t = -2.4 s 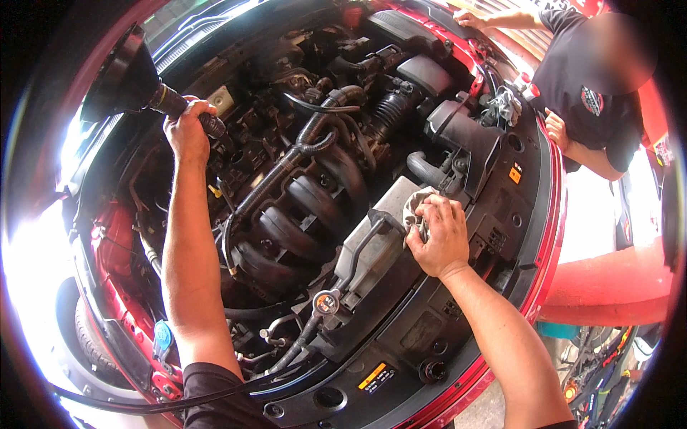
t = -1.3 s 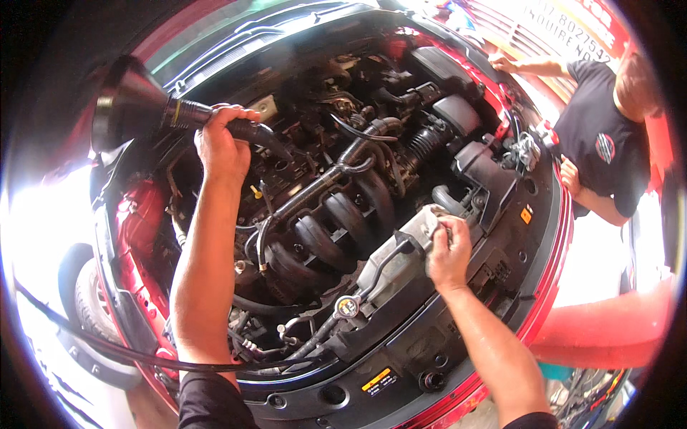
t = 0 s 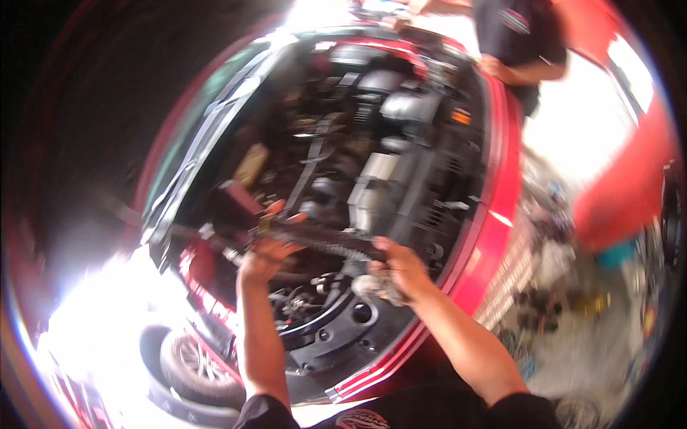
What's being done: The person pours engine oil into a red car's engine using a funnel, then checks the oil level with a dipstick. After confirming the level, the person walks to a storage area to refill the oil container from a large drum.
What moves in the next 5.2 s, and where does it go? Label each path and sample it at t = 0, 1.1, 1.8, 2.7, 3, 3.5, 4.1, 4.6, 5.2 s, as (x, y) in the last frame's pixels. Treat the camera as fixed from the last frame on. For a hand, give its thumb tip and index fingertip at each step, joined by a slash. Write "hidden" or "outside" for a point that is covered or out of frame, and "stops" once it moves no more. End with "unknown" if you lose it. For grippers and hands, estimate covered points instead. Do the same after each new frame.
black funnel with flexible spout: (266, 225) (274, 177) (307, 116) (579, 286) (604, 308) (609, 280) (616, 257) (601, 271) (595, 269)
grey cloth rag: (376, 287) (338, 255) hidden (572, 328) (585, 338) (611, 335) (607, 306) (576, 321) (580, 317)
left hand: (262, 234)/(284, 203) (252, 184)/(266, 144) (243, 186)/(250, 167) (561, 281)/(573, 241) (585, 317)/(598, 307) (589, 293)/(587, 282) (608, 268)/(602, 274) (595, 279)/(589, 281) (589, 269)/(586, 268)
right hand: (378, 239)/(370, 250) (297, 231)/(313, 213) (296, 190)/(312, 171) (572, 314)/(582, 302) (585, 328)/(597, 321) (625, 321)/(621, 322) (615, 307)/(609, 307) (579, 315)/(572, 313) (582, 314)/(577, 311)

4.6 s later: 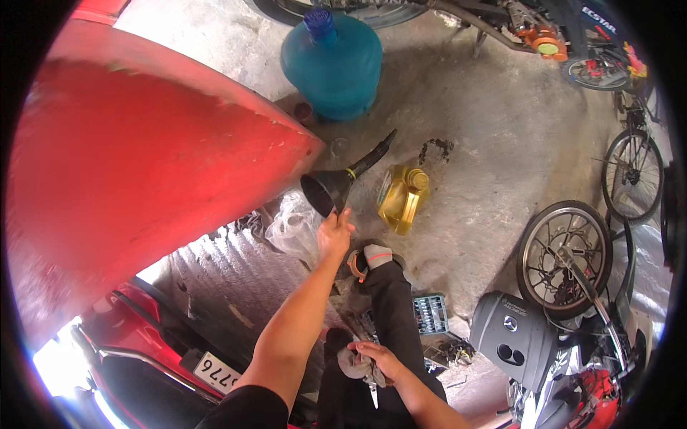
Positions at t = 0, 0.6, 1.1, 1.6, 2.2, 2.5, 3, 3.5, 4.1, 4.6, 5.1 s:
black funnel with flexible spout: (342, 179) (352, 138) (356, 144) (356, 144) hidden hidden hidden hidden hidden hidden hidden
grey cloth rag: (360, 365) (364, 347) (361, 339) (317, 382) outside outside outside outside outside outside outside
left hand: (346, 211)/(345, 220) (343, 157)/(339, 159) (346, 218)/(323, 203) (330, 394)/(319, 375) outside outside outside outside outside outside outside
right hand: (358, 348)/(349, 348) (360, 345)/(352, 341) (364, 351)/(355, 340) (314, 364)/(309, 362) outside outside outside outside outside outside outside

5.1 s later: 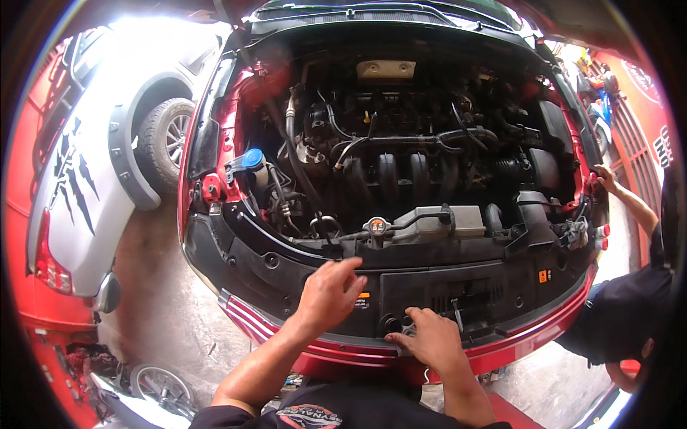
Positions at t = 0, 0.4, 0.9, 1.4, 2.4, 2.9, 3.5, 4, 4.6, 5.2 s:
grey cloth rag: (408, 335) (460, 327) (463, 316) (458, 311) (445, 309) (354, 277) (345, 287) (360, 287) (363, 300) (348, 325)
oil dipstick with yellow handle: (367, 118) (360, 120) (352, 123) (349, 120) outside (361, 257) (346, 304) (361, 311) (370, 333) (357, 351)
left hand: (363, 279)/(359, 260) (371, 120)/(368, 126) (355, 112)/(355, 117) (356, 110)/(351, 117) unknown
right hand: (391, 339)/(413, 313) (465, 320)/(458, 316) (472, 321)/(461, 321) (467, 319)/(460, 315) (455, 303)/(451, 290) (392, 255)/(367, 252) (358, 266)/(355, 258) (369, 265)/(373, 251) (368, 270)/(370, 264) (347, 294)/(350, 287)

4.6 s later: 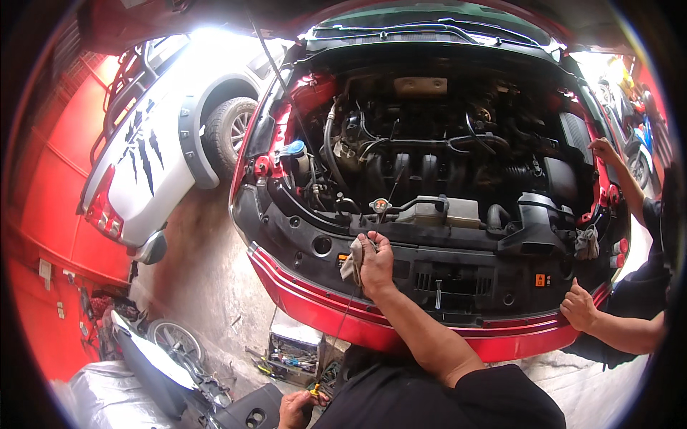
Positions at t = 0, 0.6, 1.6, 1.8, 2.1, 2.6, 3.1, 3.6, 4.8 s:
grey cloth rag: (355, 261) (337, 276) (347, 258) (375, 221) (427, 174) (411, 187) (413, 160) (410, 166) (368, 157)
oil dipstick with yellow handle: (353, 287) (339, 300) (341, 310) (343, 318) (348, 312) (356, 255) (352, 224) (351, 240) (350, 198)
left hand: (311, 395)/(320, 400) (304, 401)/(309, 397) (300, 422)/outside (286, 428)/outside outside (265, 359)/(275, 373) (263, 330)/(265, 343) (261, 336)/(269, 348) (327, 271)/(318, 258)
right hand: (362, 234)/(367, 233) (339, 246)/(346, 245) (356, 228)/(357, 230) (386, 196)/(383, 197) (443, 152)/(434, 157) (433, 167)/(416, 172) (431, 154)/(421, 149) (417, 155)/(418, 152) (368, 156)/(370, 149)

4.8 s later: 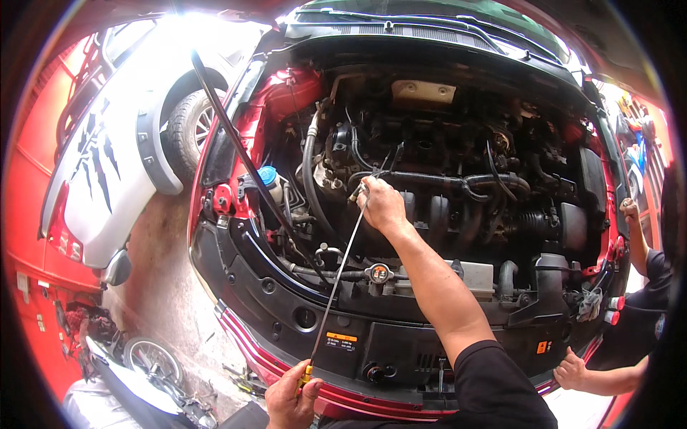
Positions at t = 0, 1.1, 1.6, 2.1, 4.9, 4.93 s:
grey cloth rag: (362, 195) (409, 265) (410, 263) (408, 263) (302, 352) (301, 351)
oil dipstick with yellow handle: (341, 268) (403, 82) (395, 143) (399, 149) (308, 368) (308, 369)
left hand: (320, 379)/(306, 359) (400, 17)/(390, 23) (390, 138)/(388, 142) (390, 148)/(388, 153) outside outside
right hand: (361, 195)/(364, 183) (410, 279)/(413, 260) (408, 281)/(413, 260) (406, 282)/(412, 259) (321, 322)/(301, 330) (320, 321)/(300, 330)

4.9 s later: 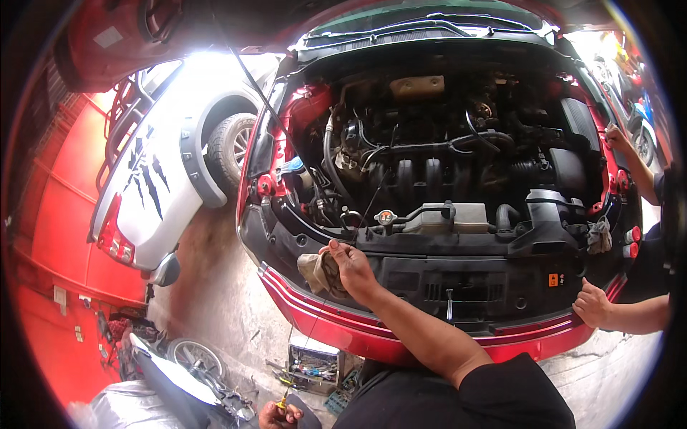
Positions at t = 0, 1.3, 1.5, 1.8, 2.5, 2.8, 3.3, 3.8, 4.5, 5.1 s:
grey cloth rag: (321, 271) (334, 221) (347, 198) (359, 185) (362, 176) (361, 154) (380, 216) (376, 221) (377, 217) (400, 213)
oil dipstick with yellow handle: (328, 295) (341, 250) (349, 230) (359, 219) (359, 202) (351, 177) (367, 69) (376, 118) (388, 130) (388, 130)
left hand: (274, 404)/(283, 410) (311, 376)/(323, 390) (318, 338)/(329, 350) (326, 310)/(342, 320) (316, 269)/(336, 283) (308, 197)/(328, 211) (331, 36)/(329, 26) (374, 103)/(372, 115) (375, 125)/(360, 122) (310, 381)/(301, 377)
right hand: (334, 242)/(321, 256) (346, 195)/(338, 207) (356, 171)/(350, 183) (366, 160)/(360, 172) (370, 154)/(364, 164) (379, 131)/(365, 143) (372, 208)/(384, 212) (368, 216)/(380, 220) (370, 211)/(380, 213) (406, 198)/(404, 191)

